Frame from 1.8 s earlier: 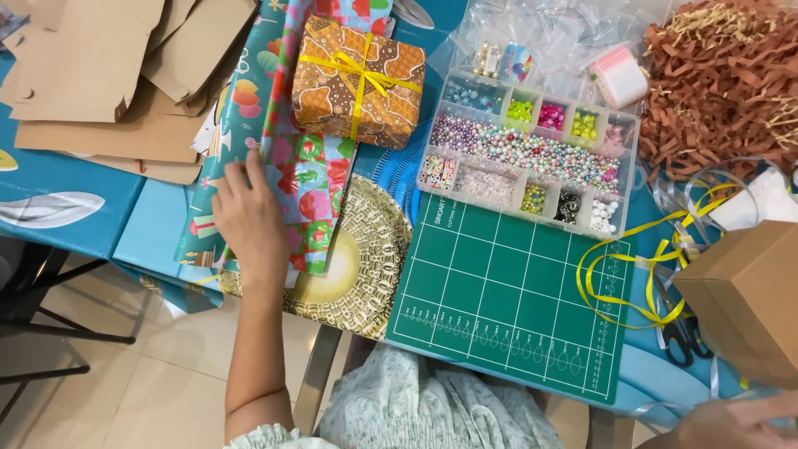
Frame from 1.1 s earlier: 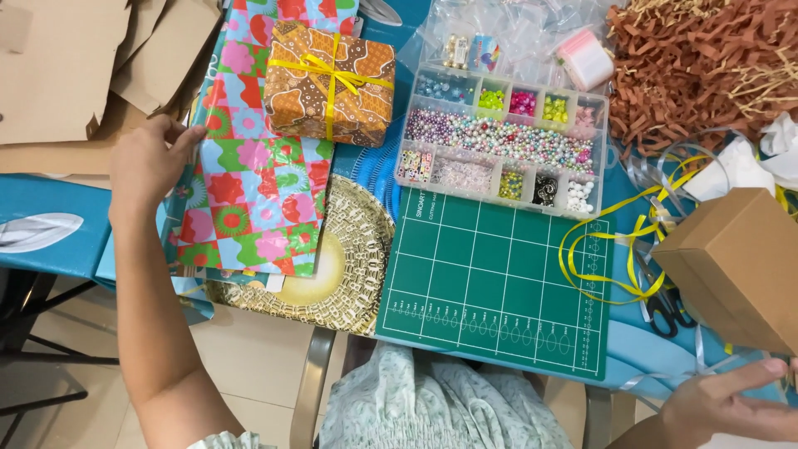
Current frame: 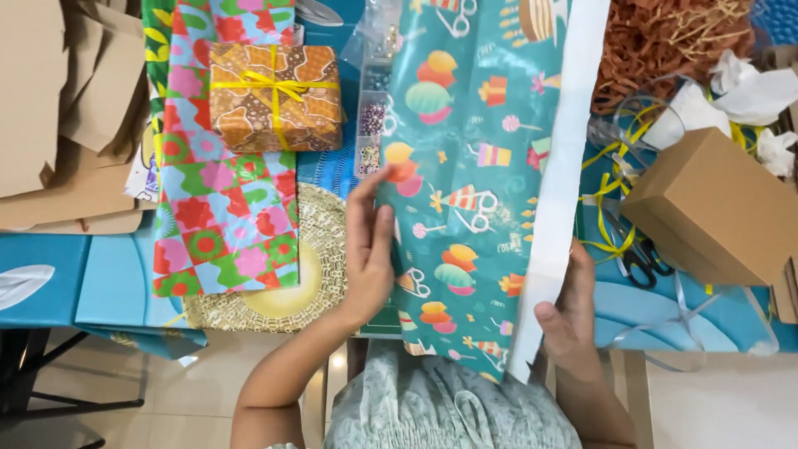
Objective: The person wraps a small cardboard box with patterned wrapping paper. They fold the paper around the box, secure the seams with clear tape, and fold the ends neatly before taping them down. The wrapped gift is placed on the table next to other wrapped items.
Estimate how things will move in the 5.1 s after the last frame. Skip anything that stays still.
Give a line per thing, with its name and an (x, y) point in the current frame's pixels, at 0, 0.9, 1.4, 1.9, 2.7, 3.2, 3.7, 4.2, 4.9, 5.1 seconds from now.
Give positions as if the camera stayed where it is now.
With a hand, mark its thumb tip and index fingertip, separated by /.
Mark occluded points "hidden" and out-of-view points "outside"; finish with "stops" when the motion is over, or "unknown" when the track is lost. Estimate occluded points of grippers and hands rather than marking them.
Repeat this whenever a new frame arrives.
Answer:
teal birthday-pattern wrapping paper: (480, 168) (507, 216) (462, 203) (469, 213) (465, 218) (468, 224) (470, 238) (477, 287) (472, 337) (472, 338)
small brown cardboard box: (713, 208) (713, 208) (713, 208) (713, 208) (713, 208) (713, 208) (730, 204) (652, 237) (477, 278) (478, 282)
left hand: (378, 211)/(379, 170) (430, 260)/(439, 260) (344, 263)/(370, 245) (353, 250)/(370, 244) (374, 308)/(348, 295) (361, 276)/(350, 248) (380, 331)/(391, 298) (354, 415)/outside (340, 412)/(401, 429) (359, 385)/(406, 376)
right hand: (550, 306)/(565, 242) (569, 278)/(545, 254) (593, 294)/(560, 265) (586, 269)/(573, 258) (585, 309)/(594, 291) outside outside/(795, 209) (767, 254)/(734, 204) (539, 274)/(532, 236) (570, 275)/(576, 222)

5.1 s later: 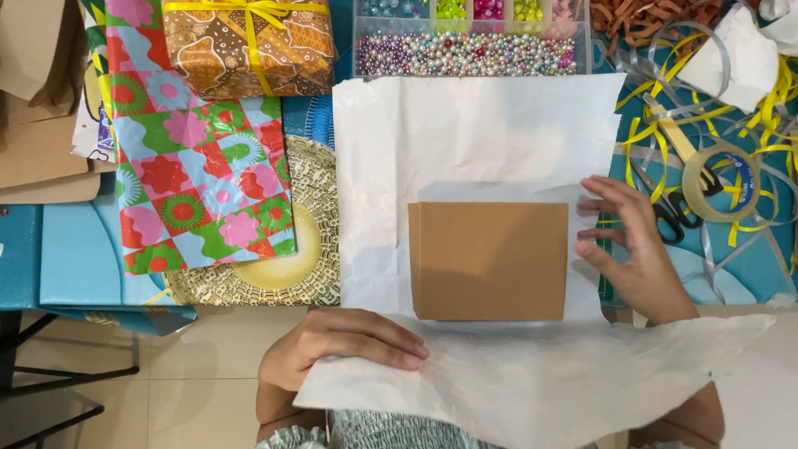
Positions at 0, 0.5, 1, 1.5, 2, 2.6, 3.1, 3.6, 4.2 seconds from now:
teal birthday-pattern wrapping paper: (486, 327) (471, 248) (475, 217) (476, 210) (481, 197) (479, 208) (484, 215) (477, 221) (474, 219)
left hand: (361, 382)/(411, 364) (372, 255)/(374, 248) (334, 245)/(321, 247) (515, 357)/(525, 275) (502, 323)/(511, 245) (496, 340)/(492, 232) (480, 351)/(497, 229) (473, 345)/(496, 221) (468, 342)/(487, 214)
right hand: (578, 242)/(585, 183) (615, 270)/(613, 248) (606, 245)/(616, 257) (591, 244)/(615, 262) (496, 184)/(502, 156) (465, 189)/(479, 174) (481, 191)/(486, 198) (530, 201)/(537, 206) (472, 359)/(460, 244)

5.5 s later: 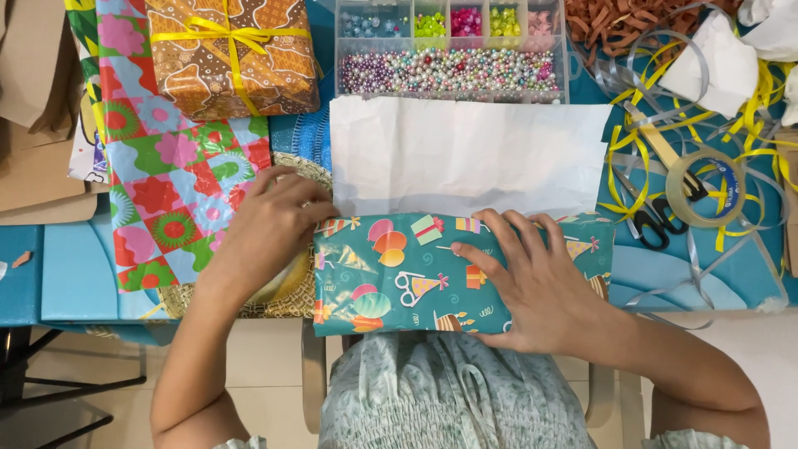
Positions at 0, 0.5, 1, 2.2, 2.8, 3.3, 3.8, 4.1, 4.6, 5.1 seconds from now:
teal birthday-pattern wrapping paper: (464, 237) (469, 226) (474, 229) (478, 262) (487, 262) (480, 266) (469, 265) (472, 264) (465, 253) (459, 248)
left hand: (309, 215)/(337, 213) (489, 341)/(481, 208) (486, 338)/(483, 206) (492, 324)/(466, 249) (504, 353)/(467, 300) (378, 196)/(379, 177) (335, 218)/(330, 226) (309, 224)/(310, 224) (472, 309)/(477, 225) (463, 298)/(486, 233)
right hand: (463, 338)/(457, 245) (491, 356)/(480, 225) (460, 118)/(469, 98) (507, 272)/(480, 240) (498, 290)/(496, 268) (491, 292)/(489, 269) (479, 294)/(479, 266) (480, 294)/(471, 261) (473, 281)/(468, 264) (619, 227)/(629, 197)

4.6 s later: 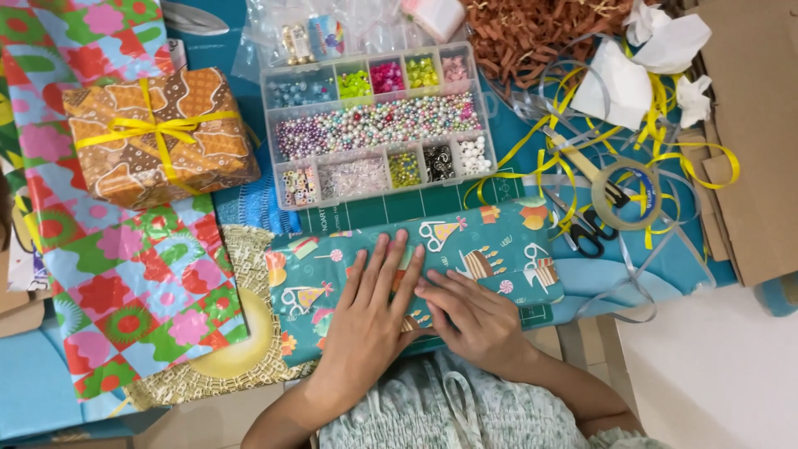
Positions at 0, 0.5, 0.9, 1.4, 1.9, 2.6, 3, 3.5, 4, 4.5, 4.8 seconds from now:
teal birthday-pattern wrapping paper: (418, 277) (414, 271) (409, 266) (410, 272) (396, 279) stops
roll of clear tape: (626, 195) (626, 195) (623, 181) (677, 172) (394, 284) (396, 285) (410, 292) stops
left hand: (437, 328)/(424, 248) (426, 319)/(434, 255) (449, 321)/(433, 254) (452, 310)/(412, 256) (456, 345)/(387, 226) (451, 332)/(395, 225) (448, 327)/(427, 254) (452, 325)/(432, 259) (449, 320)/(429, 253) stops
right hand: (428, 303)/(421, 287) (558, 227)/(563, 196) (579, 214)/(585, 206) (673, 210)/(688, 201) (437, 323)/(444, 306) (446, 310)/(443, 305) (469, 332)/(485, 319) (443, 334)/(465, 333) (443, 315)/(466, 330) (445, 314)/(469, 327) (448, 312)/(463, 322)

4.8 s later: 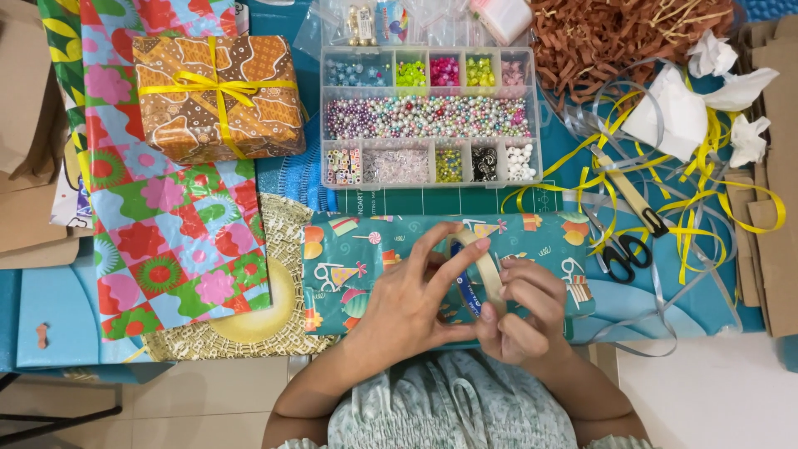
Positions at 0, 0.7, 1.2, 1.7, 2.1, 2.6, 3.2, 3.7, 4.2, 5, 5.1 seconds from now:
left hand: (492, 314)/(483, 242) (493, 318)/(485, 246) (491, 315)/(483, 245) (489, 314)/(478, 243) (479, 317)/(476, 244) (477, 316)/(476, 242) (489, 312)/(483, 240) (482, 318)/(483, 241) (486, 315)/(477, 235) (491, 336)/(449, 238) (479, 330)/(450, 242)
right hand: (493, 308)/(508, 320) (491, 309)/(499, 326) (495, 308)/(510, 324) (491, 310)/(519, 318) (570, 286)/(573, 276) (572, 289)/(569, 278) (488, 305)/(495, 279) (511, 312)/(490, 299) (506, 305)/(510, 301) (451, 349)/(478, 213) (446, 333)/(468, 219)

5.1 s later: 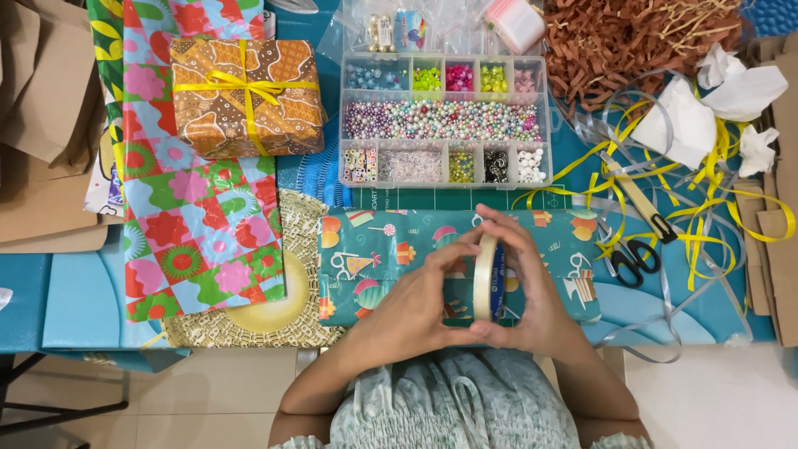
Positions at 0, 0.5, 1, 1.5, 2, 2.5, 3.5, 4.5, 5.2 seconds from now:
roll of clear tape: (489, 279) (494, 274) (490, 276) (490, 279) (501, 290) (505, 310) (509, 354) (503, 350) (448, 380)
left hand: (494, 331)/(468, 245) (467, 284)/(461, 269) (465, 280)/(461, 278) (469, 297)/(457, 272) (477, 385)/(486, 248) (501, 346)/(505, 236) (514, 413)/(530, 269) (523, 411)/(503, 256) (501, 401)/(532, 295)
right hand: (463, 333)/(485, 223) (455, 316)/(491, 221) (454, 316)/(488, 224) (453, 318)/(489, 230) (501, 341)/(500, 242) (538, 313)/(507, 271) (544, 311)/(539, 304) (561, 306)/(586, 334) (534, 295)/(560, 294)

